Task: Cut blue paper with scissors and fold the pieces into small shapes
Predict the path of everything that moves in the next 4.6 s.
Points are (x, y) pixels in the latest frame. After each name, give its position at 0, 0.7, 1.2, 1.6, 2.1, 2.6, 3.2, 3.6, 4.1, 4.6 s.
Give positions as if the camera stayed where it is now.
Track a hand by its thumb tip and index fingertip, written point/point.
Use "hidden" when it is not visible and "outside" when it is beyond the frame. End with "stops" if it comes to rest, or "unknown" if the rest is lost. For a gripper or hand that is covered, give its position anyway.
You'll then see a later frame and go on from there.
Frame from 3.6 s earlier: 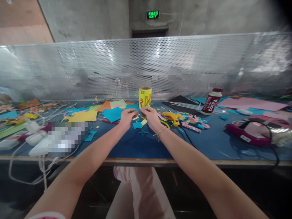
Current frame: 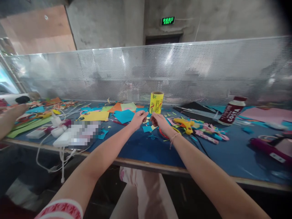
small blue paper piece: (149, 115) (148, 115) (149, 114) (143, 110) (141, 110) (143, 110) stops
red-handled scissors: (162, 132) (162, 132) (162, 132) (163, 130) (158, 120) (153, 121) (151, 120) (152, 120) (152, 120) hidden
left hand: (149, 112)/(145, 117) (148, 112)/(147, 115) (149, 113)/(147, 114) (142, 109)/(140, 109) (141, 107)/(139, 110) (142, 108)/(141, 111) (141, 107)/(140, 110) (142, 109)/(142, 111) (142, 110)/(142, 111) (144, 110)/(144, 111)
right hand: (151, 112)/(151, 120) (149, 115)/(151, 121) (154, 114)/(153, 119) (163, 131)/(164, 127) (150, 118)/(152, 115) (146, 120)/(150, 122) stops

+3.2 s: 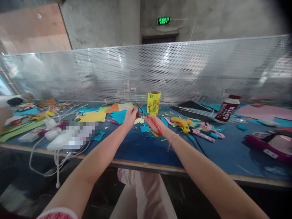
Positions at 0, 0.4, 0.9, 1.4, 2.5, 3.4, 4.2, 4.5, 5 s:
small blue paper piece: (141, 111) (139, 111) (140, 112) (141, 111) (147, 114) stops
left hand: (139, 107)/(138, 110) (140, 108)/(139, 111) (140, 110)/(140, 111) (142, 110)/(142, 111) (147, 116)/(145, 114) stops

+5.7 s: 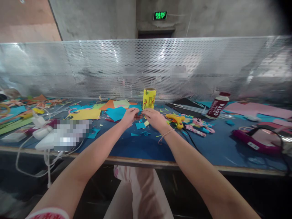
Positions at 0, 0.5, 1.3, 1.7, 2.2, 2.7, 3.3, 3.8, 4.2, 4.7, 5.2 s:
left hand: (141, 110)/(139, 112) (141, 109)/(140, 111) (143, 113)/(142, 114) (140, 109)/(139, 110) (140, 108)/(139, 108) (142, 110)/(141, 109) (145, 112)/(143, 111) (145, 113)/(144, 112) stops
right hand: (145, 114)/(140, 115) (147, 108)/(147, 109) (143, 113)/(145, 119) (142, 116)/(140, 112) (143, 113)/(141, 112) (146, 110)/(145, 111) (147, 108)/(146, 110) (147, 108)/(146, 109) (147, 108)/(147, 108) (142, 110)/(147, 114) (145, 108)/(147, 114)

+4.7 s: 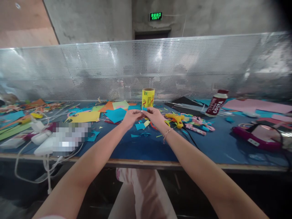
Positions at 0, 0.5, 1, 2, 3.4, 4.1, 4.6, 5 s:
right hand: (141, 111)/(146, 115) (144, 109)/(146, 115) (142, 111)/(145, 114) (144, 112)/(140, 110) (144, 114)/(143, 114) (145, 114)/(144, 114) (144, 115)/(143, 116) (144, 115)/(144, 117)

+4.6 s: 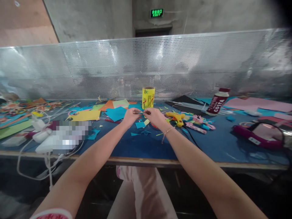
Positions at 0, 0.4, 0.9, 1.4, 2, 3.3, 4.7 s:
right hand: (144, 114)/(143, 115) (144, 113)/(144, 115) (144, 112)/(143, 114) (143, 114)/(141, 112) (144, 110)/(143, 109) (144, 107)/(147, 109) (142, 110)/(143, 110)

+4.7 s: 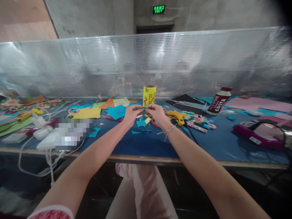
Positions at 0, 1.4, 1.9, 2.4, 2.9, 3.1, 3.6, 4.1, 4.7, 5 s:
right hand: (143, 109)/(145, 108) (144, 107)/(148, 113) (144, 108)/(148, 113) (145, 106)/(149, 112) (144, 107)/(148, 113) stops

